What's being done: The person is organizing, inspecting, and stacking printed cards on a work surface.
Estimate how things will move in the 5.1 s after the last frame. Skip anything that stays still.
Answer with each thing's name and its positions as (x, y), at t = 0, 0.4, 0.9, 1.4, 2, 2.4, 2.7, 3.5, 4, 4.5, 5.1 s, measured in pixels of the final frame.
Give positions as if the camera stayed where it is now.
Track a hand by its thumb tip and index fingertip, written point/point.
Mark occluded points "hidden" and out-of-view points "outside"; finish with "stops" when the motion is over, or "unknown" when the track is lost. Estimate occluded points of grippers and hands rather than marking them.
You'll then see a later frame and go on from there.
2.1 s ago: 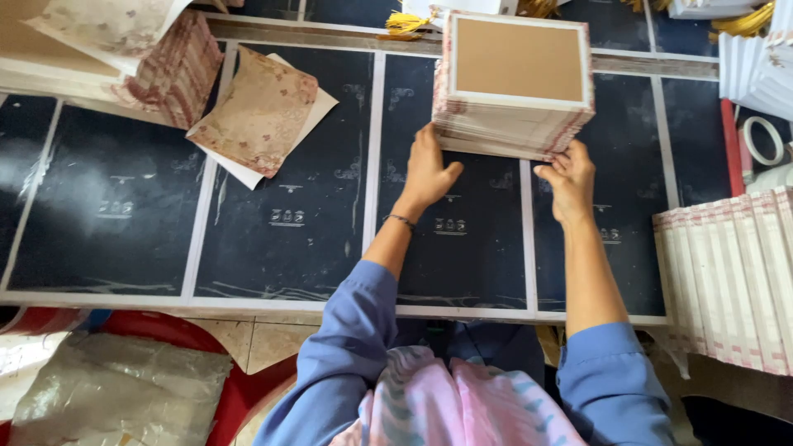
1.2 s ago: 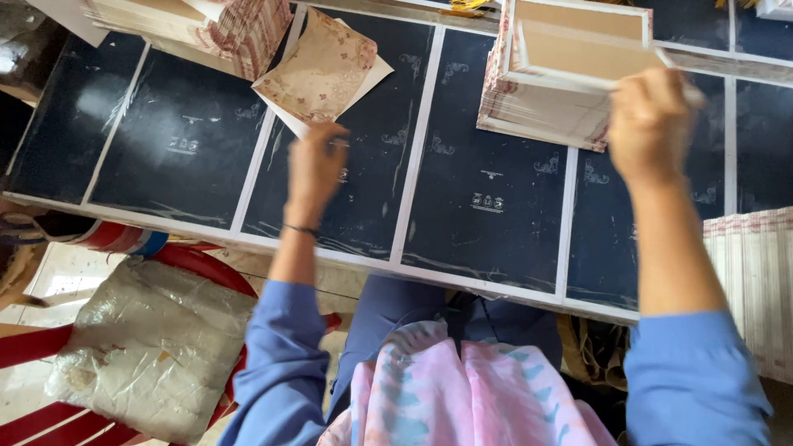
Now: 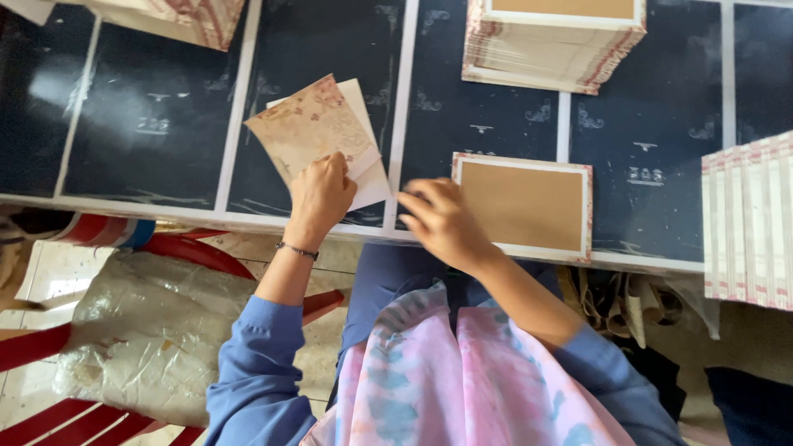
floral monogram sheet with white back: (310, 134) (202, 84) (318, 124) (488, 155) (545, 208) (534, 208) (538, 206) (561, 204) (551, 203) (540, 206) (539, 198)
floral monogram sheet with white back: (362, 155) (328, 146) (339, 153) stops
left hand: (346, 182)/(339, 177) (140, 90)/(145, 88) (307, 128)/(298, 122) (501, 175)/(507, 166) (456, 226)/(449, 228) (456, 224)/(446, 228) (456, 227)/(447, 228) (461, 225)/(450, 225) (461, 231)/(451, 221) (456, 226)/(457, 196) (451, 207)/(462, 176)
right hand: (406, 213)/(400, 199) (365, 198)/(365, 191) (402, 173)/(420, 150) (569, 198)/(571, 204) (607, 247)/(614, 247) (591, 243)/(599, 245) (592, 241)/(598, 242) (581, 243)/(588, 240) (581, 243)/(591, 241) (583, 245)/(587, 213) (582, 235)/(585, 217)

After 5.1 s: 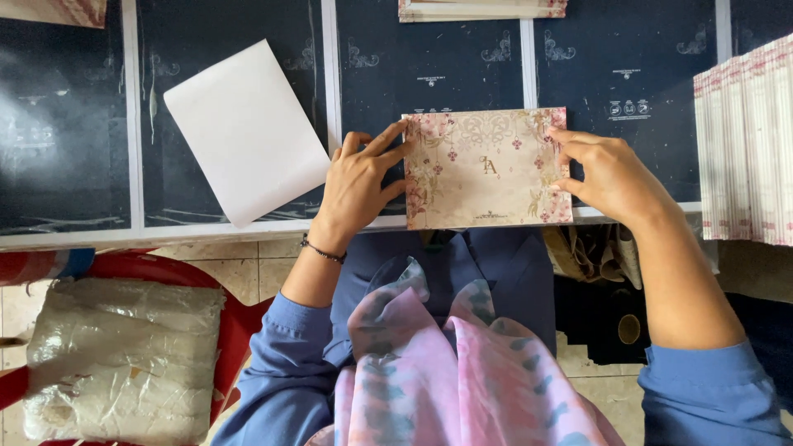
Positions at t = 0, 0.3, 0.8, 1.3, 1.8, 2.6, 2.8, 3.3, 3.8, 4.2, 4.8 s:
brown board with white and floral border: hidden hidden hidden outside outside (483, 183) (483, 185) (484, 170) (403, 136) stops
floral monogram sheet with white back: (486, 168) (485, 163) (480, 172) (503, 200) (503, 200) (503, 200) (503, 200) hidden hidden hidden hidden
floral monogram sheet with white back: (248, 133) (248, 133) (248, 133) (248, 133) (248, 133) (248, 133) (248, 133) (248, 133) (248, 133) (244, 120) (403, 235)
left hand: (405, 182)/(412, 143) (405, 184)/(409, 140) (405, 187)/(405, 146) (406, 187)/(403, 142) (406, 181)/(404, 151) (391, 177)/(393, 139) (430, 265)/(400, 173) (426, 235)/(414, 194) (211, 218)/(208, 199) (172, 167)/(172, 163) (380, 189)/(368, 192)
right hand: (558, 191)/(560, 170) (558, 189)/(552, 142) (553, 156)/(556, 140) outside outside (486, 243)/(509, 203) (517, 245)/(573, 170) (526, 229)/(566, 178) (525, 230)/(561, 182) (565, 212)/(591, 187) (544, 198)/(549, 197)

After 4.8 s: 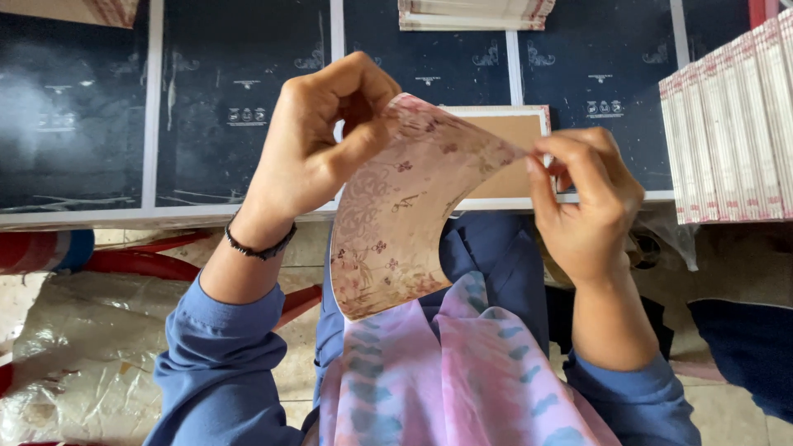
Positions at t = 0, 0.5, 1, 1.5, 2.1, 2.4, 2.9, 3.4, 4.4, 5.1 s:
brown board with white and floral border: hidden hidden hidden hidden hidden hidden hidden hidden outside (480, 150)
floral monogram sheet with white back: (406, 198) (500, 129) (487, 150) (483, 153) (478, 154) (477, 156) (479, 155) (478, 156) (475, 154) hidden
left hand: (395, 120)/(384, 124) (400, 160)/(380, 143) (408, 184)/(400, 187) (409, 183)/(400, 187) (410, 186)/(398, 187) (409, 185)/(398, 187) (410, 186)/(406, 166) (401, 174)/(408, 139) (401, 167)/(401, 129) (194, 26)/(189, 13)
right hand: (532, 150)/(536, 149) (590, 175)/(595, 178) (566, 189)/(570, 190) (560, 190)/(565, 190) (552, 196)/(555, 190) (551, 198)/(553, 191) (553, 196)/(550, 174) (553, 199)/(549, 173) outside (508, 203)/(501, 190)

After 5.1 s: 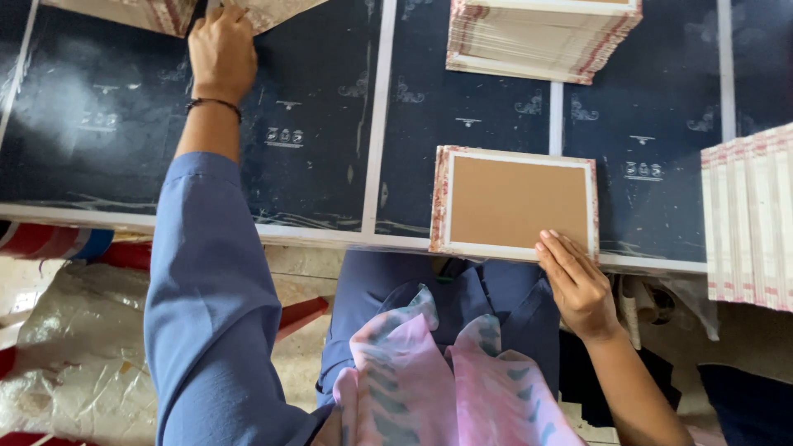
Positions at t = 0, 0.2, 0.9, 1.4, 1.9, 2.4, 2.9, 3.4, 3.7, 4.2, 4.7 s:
brown board with white and floral border: (519, 203) (519, 203) (449, 177) stops
floral monogram sheet with white back: (270, 11) (280, 2) (311, 140) (221, 112) (501, 206) (554, 209) (536, 204) (533, 204) (532, 203) (527, 203) (523, 204)
floral monogram sheet with white back: hidden hidden (359, 181) (323, 152) stops
left hand: (247, 43)/(245, 31) (234, 30)/(241, 28) (337, 166)/(337, 162) (143, 112)/(138, 119) (449, 217)/(471, 207) (452, 237)/(445, 234) (440, 233)/(437, 230) (437, 233)/(437, 229) (440, 235)/(437, 232) (435, 236)/(434, 231) (441, 236)/(434, 224)
right hand: (542, 259)/(537, 246) (537, 265)/(541, 246) (385, 221)/(374, 206) (388, 200)/(395, 165) (570, 255)/(578, 266) (630, 258)/(643, 261) (604, 249)/(613, 250) (600, 246)/(606, 247) (594, 245)/(604, 244) (585, 244)/(596, 241) (581, 244)/(598, 238)

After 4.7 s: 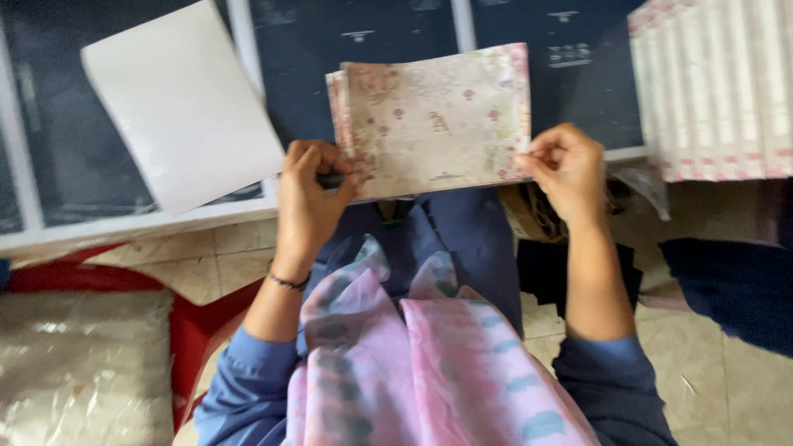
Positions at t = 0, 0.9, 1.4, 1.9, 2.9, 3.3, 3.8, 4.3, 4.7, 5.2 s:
floral monogram sheet with white back: (183, 107) (183, 107) (183, 107) (183, 107) (183, 107) (183, 107) (183, 107) (183, 107) (183, 107) (172, 95)
left hand: (358, 180)/(347, 168) (356, 147)/(355, 113) (354, 145)/(350, 106) (352, 150)/(352, 109) (344, 148)/(347, 109) (341, 146)/(351, 117) (346, 141)/(348, 117) (329, 145)/(332, 131) (121, 193)/(122, 158) (71, 132)/(63, 129)
right hand: (518, 154)/(534, 144) (519, 159)/(519, 131) (519, 152)/(517, 110) (523, 135)/(515, 88) (512, 137)/(519, 106) (512, 136)/(523, 104) unknown

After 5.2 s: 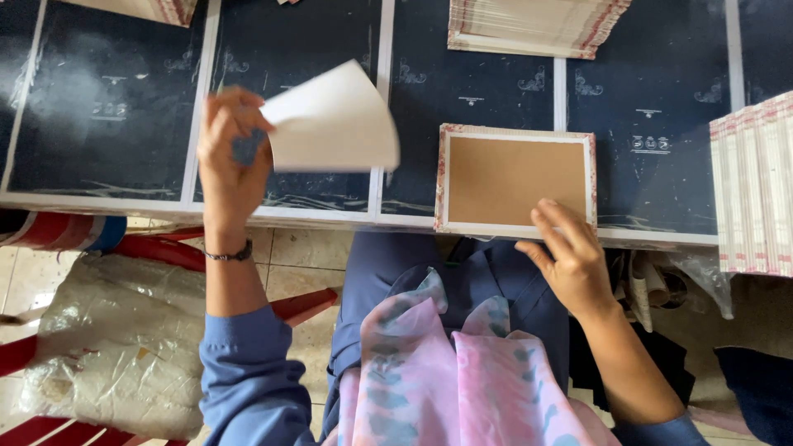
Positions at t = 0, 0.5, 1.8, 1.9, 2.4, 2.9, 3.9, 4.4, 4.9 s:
brown board with white and floral border: (517, 181) (446, 146) (446, 146) (446, 146) (446, 146) (446, 146) hidden hidden hidden
floral monogram sheet with white back: (332, 124) (426, 202) (527, 182) (526, 183) (512, 181) (508, 182) (516, 188) (514, 188) (511, 192)
left hand: (265, 136)/(269, 133) (437, 133)/(417, 137) (445, 213)/(436, 211) (446, 214)/(436, 210) (453, 213)/(438, 208) (452, 213)/(437, 209) (447, 212)/(445, 184) (441, 182)/(444, 149) (440, 184)/(444, 152)
right hand: (520, 240)/(533, 215) (557, 201)/(571, 194) (597, 230)/(607, 232) (596, 230)/(607, 232) (583, 226)/(598, 223) (580, 227)/(593, 222) (582, 231)/(589, 220) (574, 190)/(579, 173) (550, 181)/(569, 150)

